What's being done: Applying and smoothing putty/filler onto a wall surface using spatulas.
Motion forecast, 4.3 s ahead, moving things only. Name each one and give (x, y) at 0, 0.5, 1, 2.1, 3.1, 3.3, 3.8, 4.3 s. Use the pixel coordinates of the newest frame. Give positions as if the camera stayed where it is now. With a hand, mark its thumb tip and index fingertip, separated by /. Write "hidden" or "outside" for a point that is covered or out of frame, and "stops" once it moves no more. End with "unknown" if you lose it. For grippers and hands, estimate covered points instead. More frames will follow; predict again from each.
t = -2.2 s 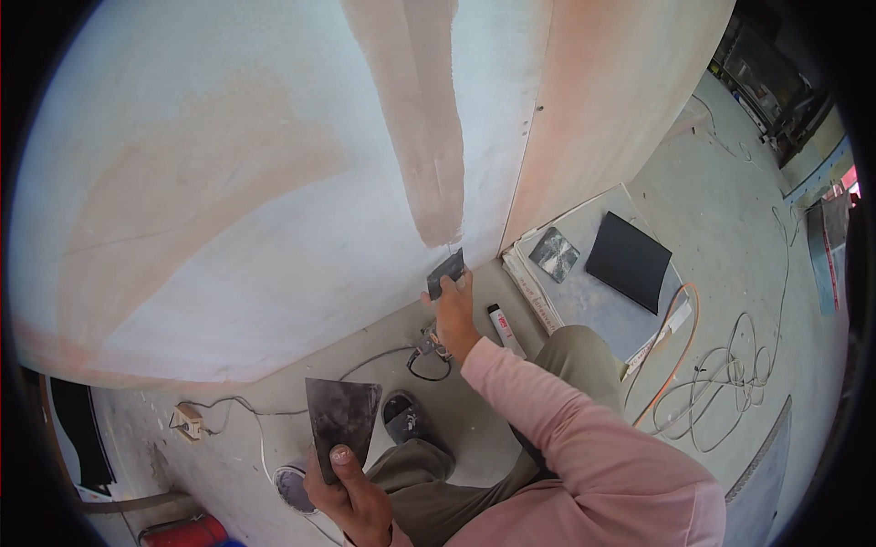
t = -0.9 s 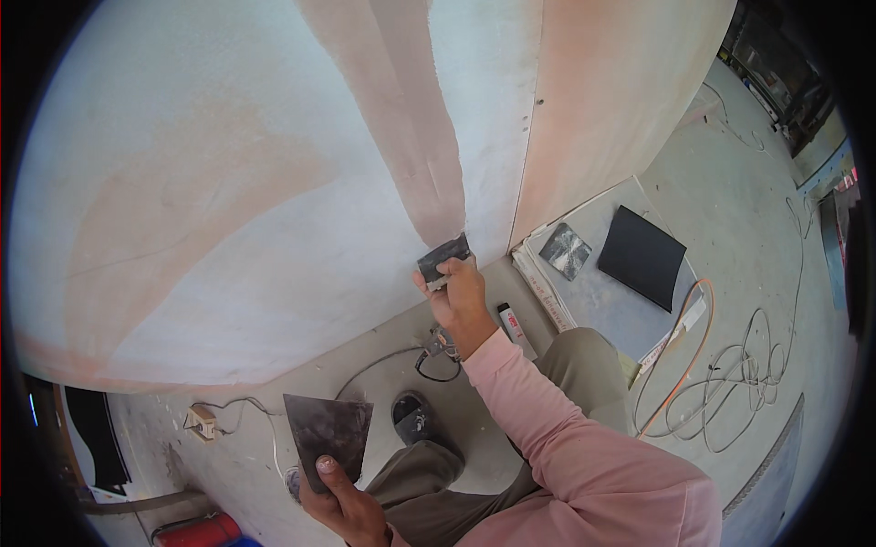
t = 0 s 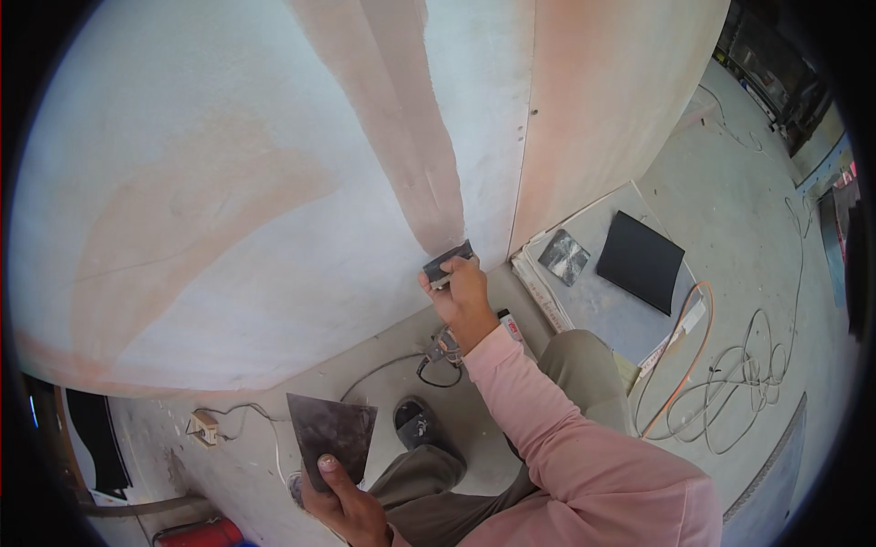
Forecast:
large dark metal scraper blade: (331, 435) (336, 428) (355, 433) (344, 431) (372, 429) (372, 428) (370, 426) (383, 418)
small square putty spatula: (448, 263) (440, 293) (412, 424) (454, 409) (531, 183) (522, 168) (486, 161) (509, 161)
left hand: (318, 460)/(334, 450) (322, 449)/(341, 439) (308, 429)/(330, 409) (305, 439)/(317, 442) (344, 436)/(359, 449) (346, 435)/(359, 449) (341, 433)/(352, 443) (354, 424)/(366, 445)
right hand: (444, 267)/(454, 247) (436, 322)/(440, 274) (425, 445)/(386, 429) (455, 414)/(428, 394) (524, 209)/(529, 168) (513, 189)/(529, 145) (475, 194)/(513, 146) (491, 193)/(518, 139)

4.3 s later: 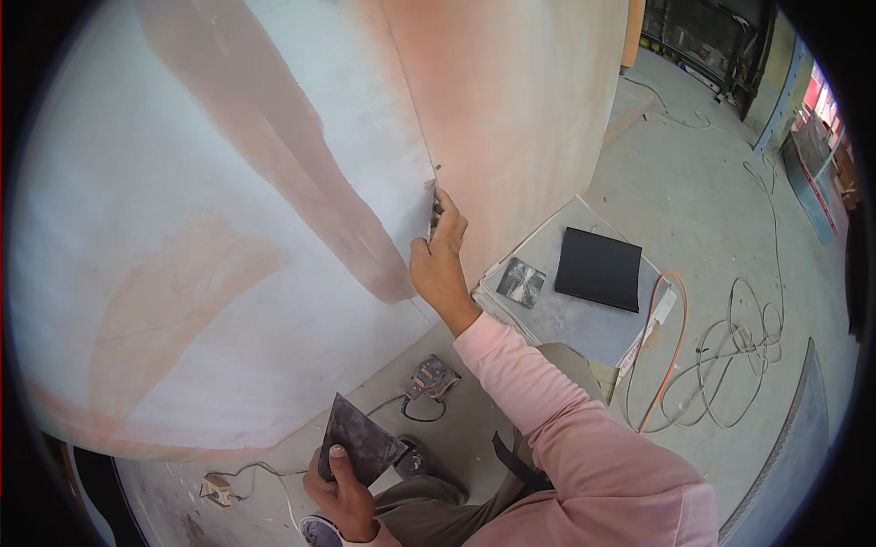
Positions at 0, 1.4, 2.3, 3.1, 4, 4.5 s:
large dark metal scraper blade: (357, 442) (361, 456) (370, 424) (357, 436) (352, 430) (361, 420)
small square putty spatula: (434, 211) (420, 391) (420, 411) (419, 424) (423, 420) (416, 407)
left hand: (331, 446)/(348, 467) (323, 442)/(336, 422) (358, 431)/(366, 429) (323, 444)/(337, 431) (335, 446)/(352, 447) (357, 435)/(367, 438)
right hand: (423, 241)/(438, 190) (440, 423)/(407, 403) (431, 408)/(410, 387) (443, 435)/(399, 418) (433, 409)/(413, 402) (431, 388)/(410, 384)

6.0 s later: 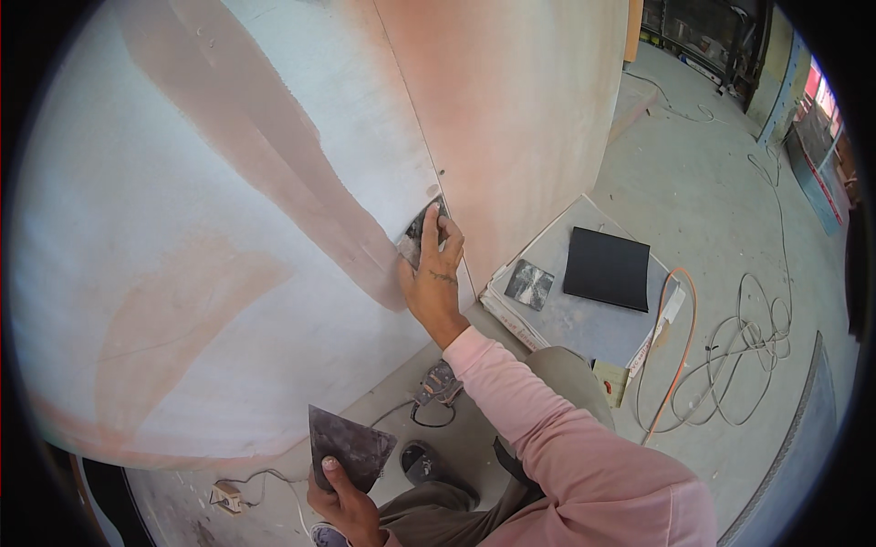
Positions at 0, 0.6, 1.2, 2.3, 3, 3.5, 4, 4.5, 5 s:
large dark metal scraper blade: (346, 449) (357, 436) (365, 432) (358, 435) (348, 436) (332, 392) (307, 402) (325, 405) (340, 390)
small square putty spatula: (420, 231) (447, 232) (425, 243) (446, 251) (394, 271) (402, 380) (366, 392) (396, 363) (455, 384)
left hand: (324, 460)/(344, 464) (333, 444)/(352, 448) (341, 440)/(355, 447) (333, 444)/(350, 451) (322, 439)/(340, 439) (298, 399)/(316, 388) (272, 407)/(288, 388) (281, 409)/(301, 386) (295, 397)/(313, 377)
right hand: (408, 259)/(438, 207) (448, 250)/(451, 208) (438, 263)/(427, 218) (439, 274)/(445, 227) (414, 295)/(392, 245) (410, 391)/(356, 371) (391, 399)/(328, 386) (424, 374)/(380, 360) (429, 374)/(398, 388)

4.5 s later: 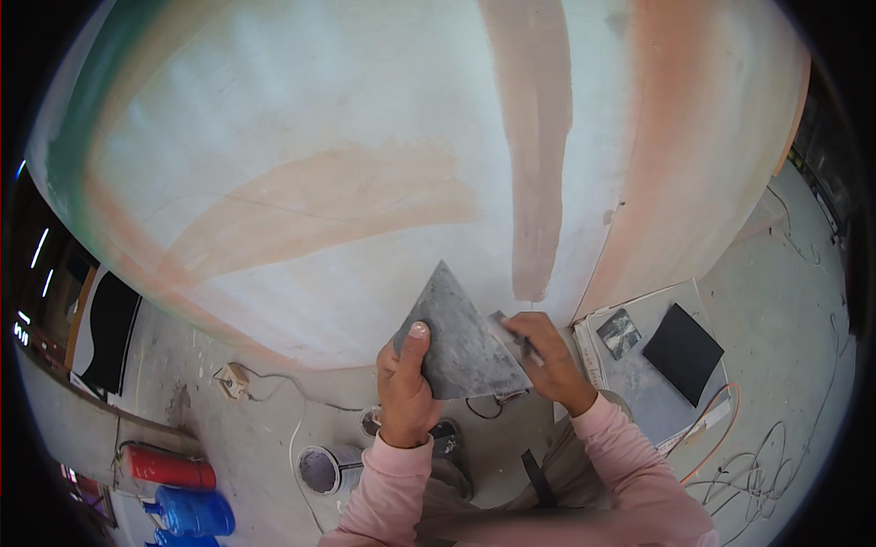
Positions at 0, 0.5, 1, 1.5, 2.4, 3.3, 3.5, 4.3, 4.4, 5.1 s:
large dark metal scraper blade: (456, 341) (476, 334) (484, 346) (436, 330) (469, 340) (463, 343) (462, 342) (479, 333) (476, 332) (488, 332)
small square putty spatula: (513, 338) (563, 374) (548, 380) (553, 331) (591, 287) (664, 36) (661, 35) (652, 42) (655, 38) (652, 22)
left hand: (414, 326)/(439, 315) (436, 321)/(453, 313) (457, 332)/(464, 349) (401, 333)/(418, 335) (452, 344)/(448, 361) (446, 353)/(442, 369) (445, 352)/(441, 368) (463, 344)/(458, 356) (462, 344)/(459, 353) (474, 344)/(469, 348)
right hand: (527, 359)/(505, 328) (545, 357)/(516, 357) (521, 360)/(499, 370) (564, 314)/(562, 307) (602, 284)/(604, 283) (650, 61)/(653, 16) (644, 62)/(646, 16) (663, 65)/(640, 14) (672, 65)/(647, 11) (656, 57)/(642, 9)

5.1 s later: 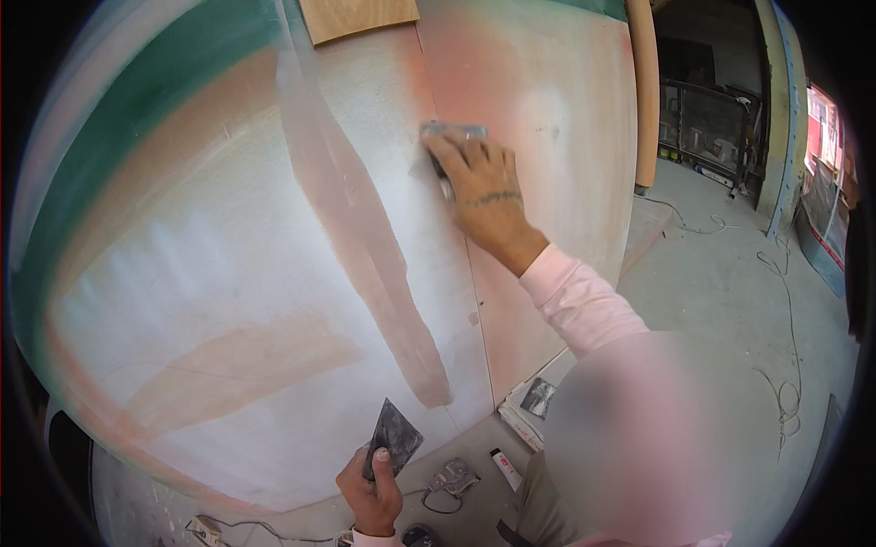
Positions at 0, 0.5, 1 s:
small square putty spatula: (449, 148) (485, 140) (472, 132)
right hand: (460, 175)/(437, 142) (495, 142)/(486, 132) (478, 125)/(465, 124)

